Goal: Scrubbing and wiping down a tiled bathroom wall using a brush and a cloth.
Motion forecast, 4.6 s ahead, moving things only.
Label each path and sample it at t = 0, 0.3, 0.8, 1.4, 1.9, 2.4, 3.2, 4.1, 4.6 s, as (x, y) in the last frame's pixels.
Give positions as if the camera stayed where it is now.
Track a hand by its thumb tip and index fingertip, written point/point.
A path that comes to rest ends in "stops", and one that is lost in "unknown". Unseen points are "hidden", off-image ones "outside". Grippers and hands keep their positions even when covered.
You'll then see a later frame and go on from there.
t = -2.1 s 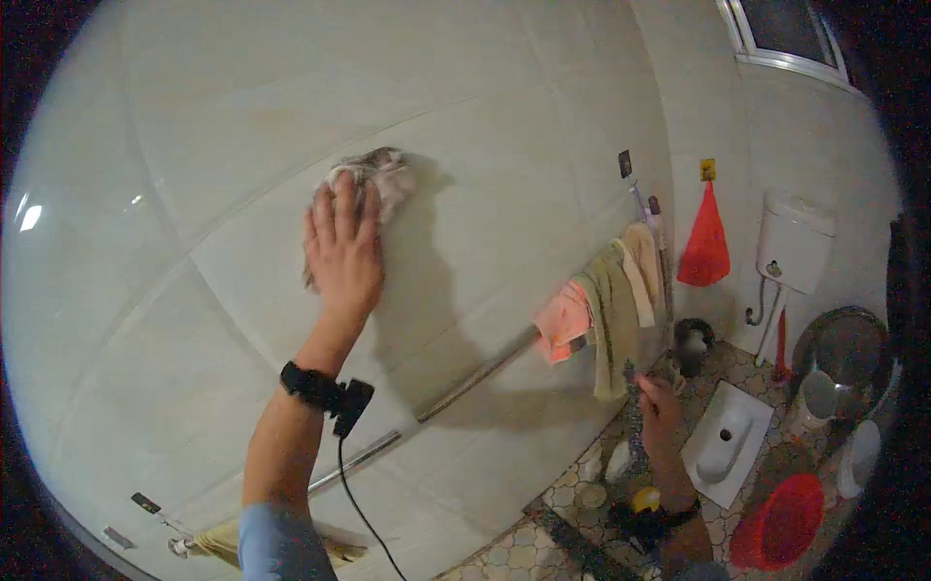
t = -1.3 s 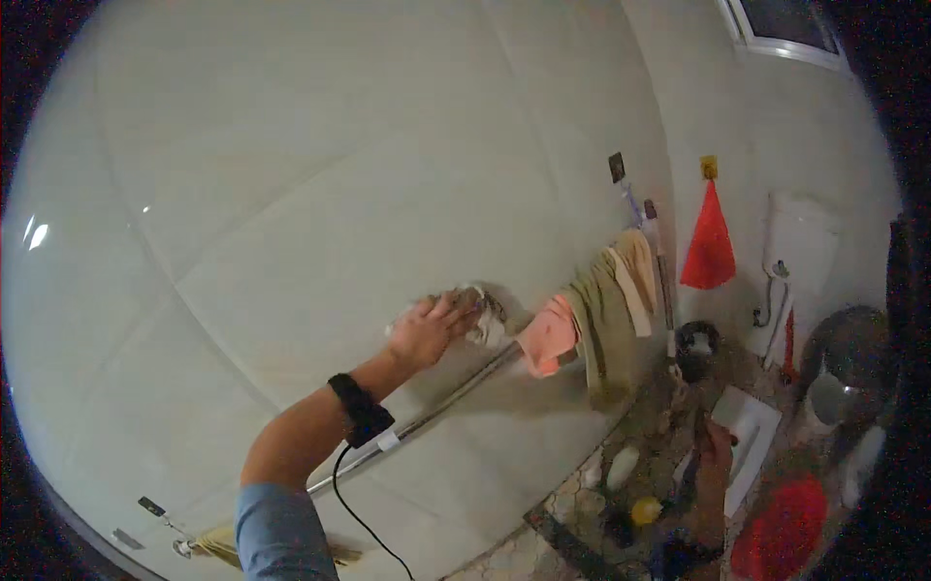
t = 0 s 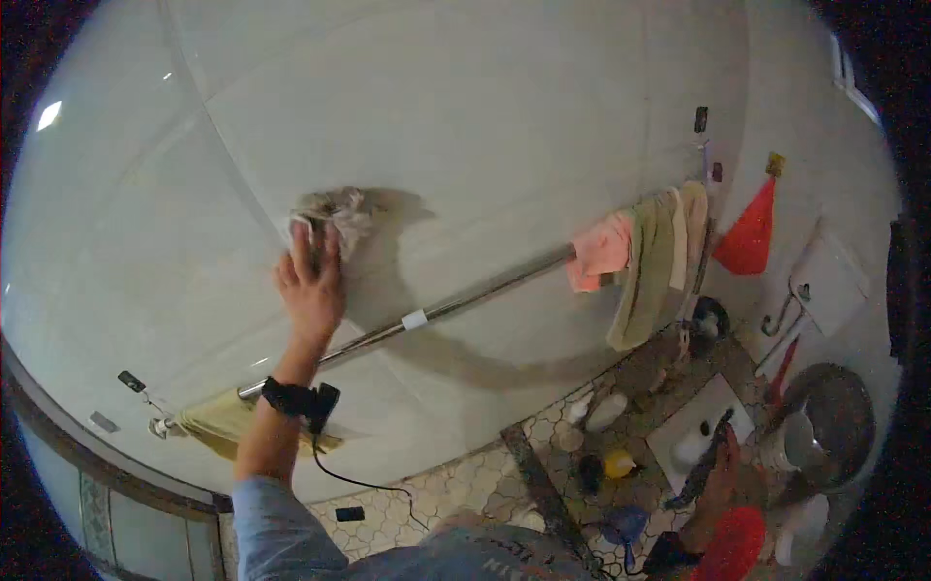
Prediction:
dirty white cleaning cloth: (335, 221) (424, 266) (538, 212) (295, 244) (167, 213) (270, 309) (123, 278) (231, 508) (239, 554)
gray steel wool scrubber: (704, 462) (712, 499) (698, 471) (678, 432) (682, 468) hidden hidden (415, 425) (423, 428)
left hand: (327, 263)/(333, 229) (403, 297)/(428, 267) (532, 235)/(548, 217) (257, 271)/(285, 248) (171, 224)/(155, 193) (253, 333)/(269, 315) (145, 312)/(119, 289) (238, 518)/(240, 512) (244, 566)/(246, 563)
right hand: (729, 452)/(735, 430) (740, 480)/(742, 468) (726, 497)/(734, 481) (695, 408)/(699, 391) (696, 426)/(709, 410) (651, 400)/(666, 374) (512, 401)/(519, 382) (403, 411)/(399, 395) (408, 411)/(407, 400)

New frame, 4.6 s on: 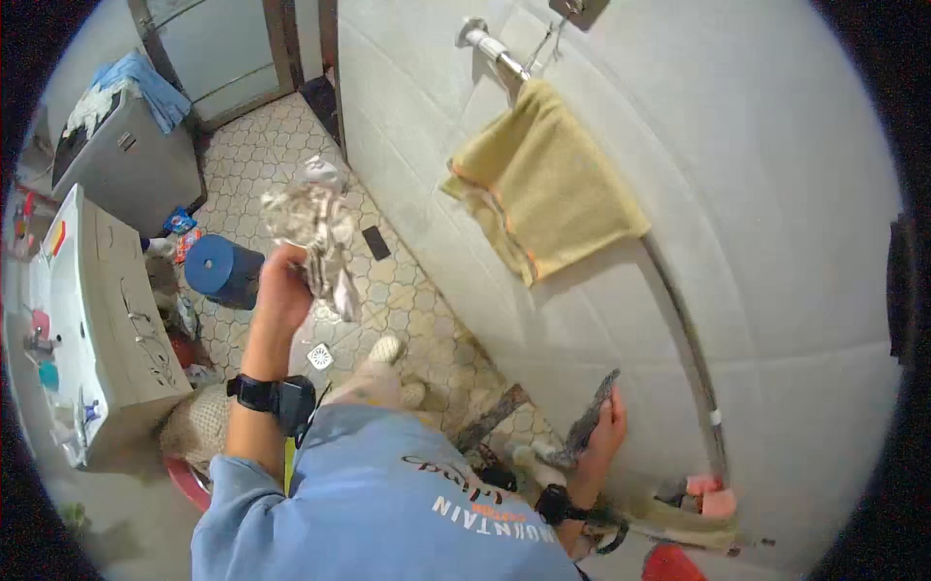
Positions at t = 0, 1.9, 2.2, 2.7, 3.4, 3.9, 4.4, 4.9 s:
dirty white cleaning cloth: (314, 232) outside outside outside outside outside stops
gray steel wool scrubber: (588, 421) (555, 394) (565, 400) (562, 398) (542, 404) (724, 148) outside outside
left hand: (299, 249)/(306, 249) outside outside outside outside outside stops
right hand: (607, 407)/(611, 394) (563, 393)/(572, 392) (570, 397)/(579, 393) (564, 396)/(573, 394) (552, 406)/(563, 403) (733, 170)/(743, 139) outside outside

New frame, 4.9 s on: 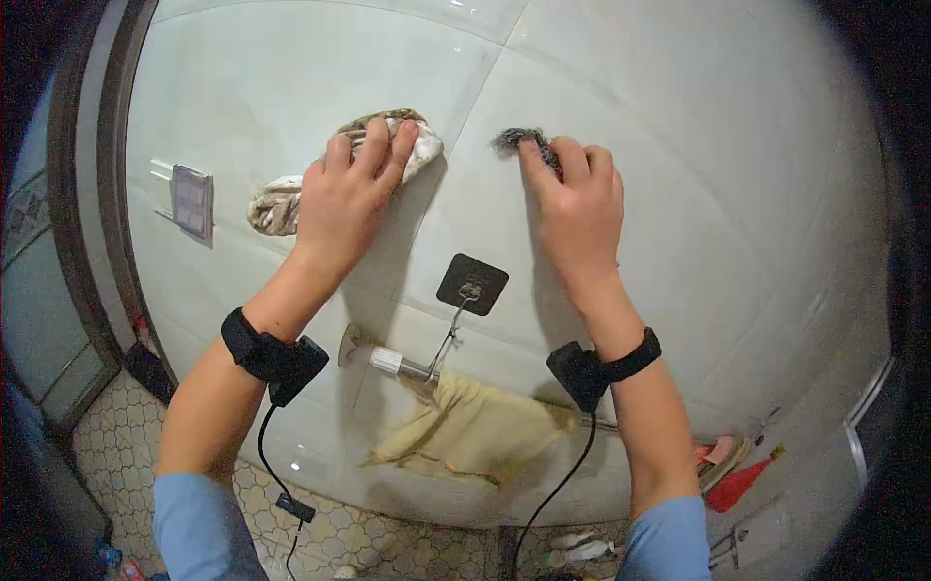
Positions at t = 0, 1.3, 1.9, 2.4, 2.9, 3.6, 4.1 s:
dirty white cleaning cloth: (356, 168) (457, 178) (678, 214) (593, 336) (559, 355) (603, 359) (599, 373)
gray steel wool scrubber: (535, 151) (703, 349) (692, 482) (671, 550) (660, 559) (647, 575) (647, 576)
left hand: (374, 175)/(413, 124) (465, 196)/(513, 161) (693, 228)/(720, 205) (591, 377)/(619, 365) (553, 385)/(574, 383) (596, 389)/(612, 387) (590, 389)/(603, 392)
right hand: (539, 184)/(537, 155) (714, 340)/(721, 312) (702, 479)/(705, 465) (670, 548)/(675, 539) (666, 561)/(674, 549) outside/(659, 578) outside/(653, 576)

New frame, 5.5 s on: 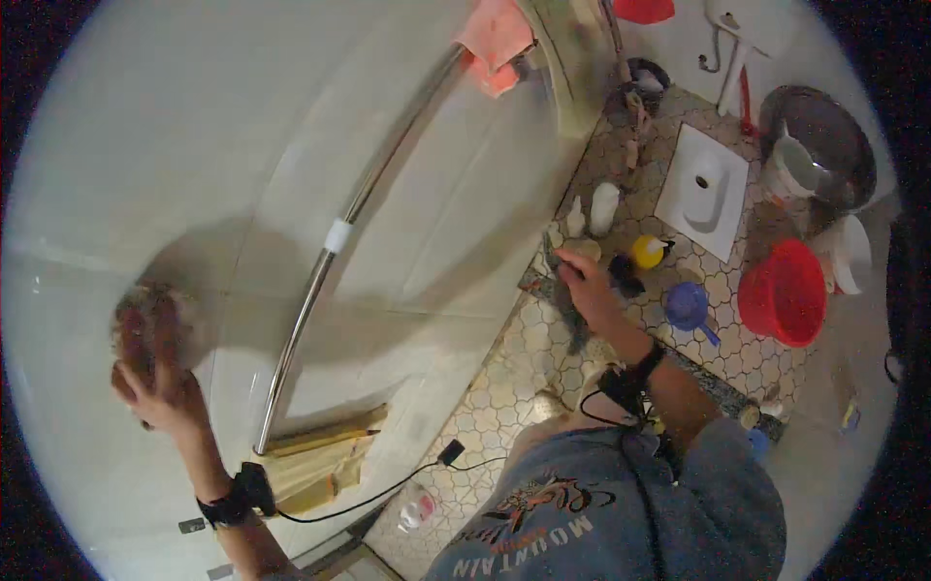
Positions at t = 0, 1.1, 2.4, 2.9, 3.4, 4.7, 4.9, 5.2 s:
dirty white cleaning cloth: (153, 331) (107, 293) (119, 250) (116, 261) (118, 260) (131, 230) (119, 247) (117, 249)
gray steel wool scrubber: (561, 286) (467, 198) (494, 171) (481, 157) (426, 185) (451, 228) (425, 285) (460, 250)
left hand: (162, 352)/(153, 314) (115, 291)/(91, 273) (147, 259)/(126, 222) (133, 264)/(117, 227) (147, 267)/(128, 226) (154, 240)/(141, 201) (140, 250)/(130, 212) (140, 244)/(129, 208)
right hand: (561, 267)/(558, 250) (468, 193)/(468, 157) (487, 191)/(487, 164) (481, 178)/(477, 145) (446, 192)/(432, 149) (454, 252)/(450, 213) (430, 305)/(418, 268) (456, 246)/(468, 223)

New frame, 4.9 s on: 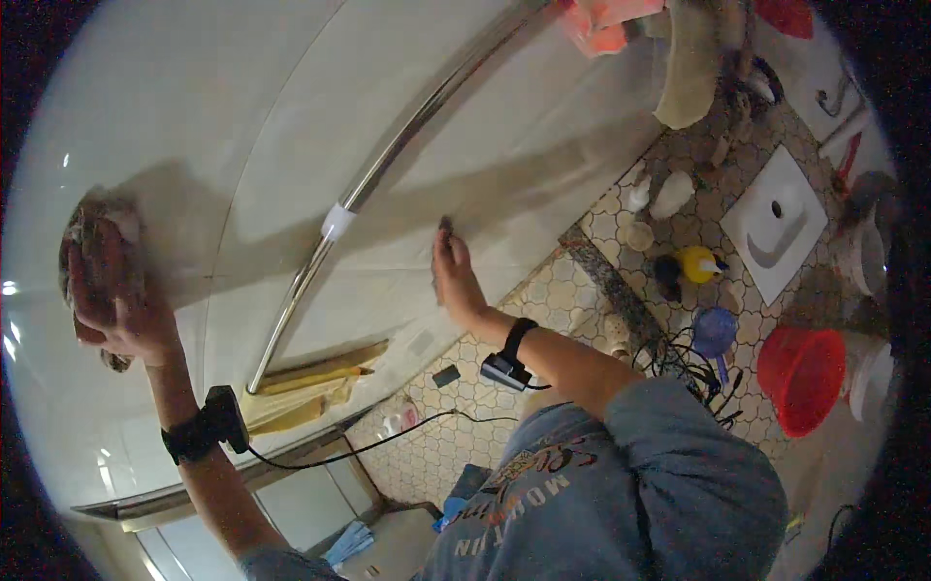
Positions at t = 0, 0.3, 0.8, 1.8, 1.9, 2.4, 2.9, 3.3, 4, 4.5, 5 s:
dirty white cleaning cloth: (102, 261) (100, 265) (369, 307) (424, 402) (419, 367) (495, 145) (448, 268) (565, 134) (568, 153) (569, 164) (483, 306)
gray steel wool scrubber: (442, 247) (492, 213) (559, 294) (494, 261) (489, 285) (623, 311) (661, 339) (659, 370) (665, 371) (674, 348) (702, 351)
left hand: (124, 252)/(105, 226) (123, 246)/(103, 225) (381, 335)/(396, 318) (423, 416)/(438, 395) (415, 383)/(430, 362) (524, 169)/(547, 149) (466, 264)/(479, 252) (583, 145)/(592, 134) (586, 157)/(598, 148) (588, 175)/(597, 161) (504, 317)/(512, 320)
right hand: (443, 268)/(439, 227) (488, 208)/(509, 185) (557, 292)/(565, 267) (498, 235)/(503, 231) (493, 261)/(492, 258) (635, 293)/(637, 284) (677, 328)/(681, 317) (680, 354)/(685, 348) (681, 365)/(689, 358) (688, 327)/(684, 326) (713, 334)/(720, 327)

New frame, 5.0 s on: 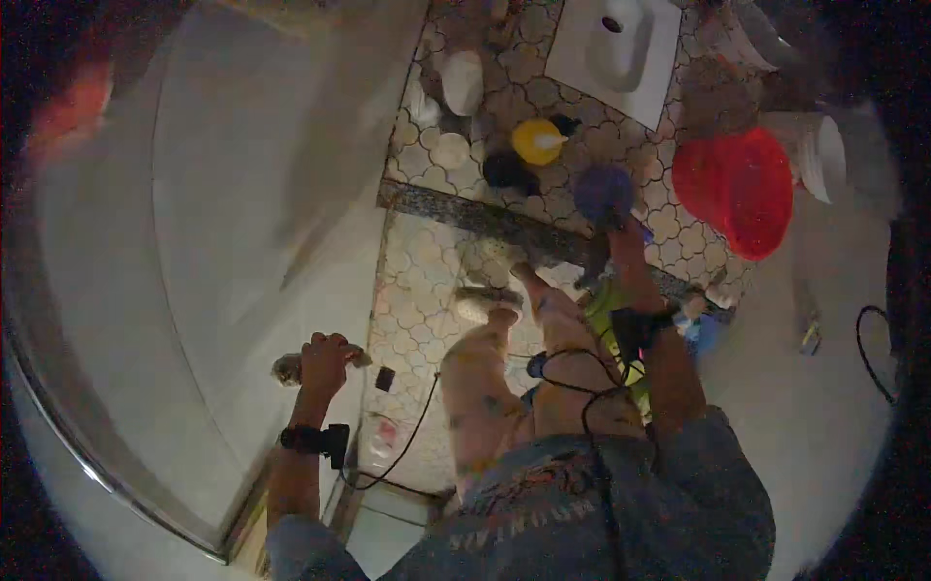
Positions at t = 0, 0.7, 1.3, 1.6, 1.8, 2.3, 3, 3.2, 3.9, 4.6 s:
dirty white cleaning cloth: (317, 363) (386, 437) (388, 436) (388, 403) (387, 372) (411, 283) (419, 342) (421, 350) (419, 350) (413, 339)
gray steel wool scrubber: (601, 247) (523, 239) (440, 201) (431, 149) (419, 150) (390, 186) (377, 100) (364, 89) (340, 92) (340, 72)
left hand: (345, 359)/(356, 355) (389, 437)/(395, 423) (391, 434)/(393, 419) (393, 412)/(385, 391) (397, 382)/(381, 363) (415, 286)/(404, 268) (407, 345)/(409, 331) (407, 346)/(408, 333) (402, 324)/(403, 311) (401, 315)/(403, 302)
right hand: (604, 222)/(610, 207) (520, 238)/(522, 205) (421, 187)/(421, 155) (413, 135)/(408, 105) (399, 135)/(399, 108) (378, 176)/(376, 156) (374, 93)/(373, 73) (358, 93)/(357, 75) (347, 113)/(332, 95) (353, 85)/(332, 65)

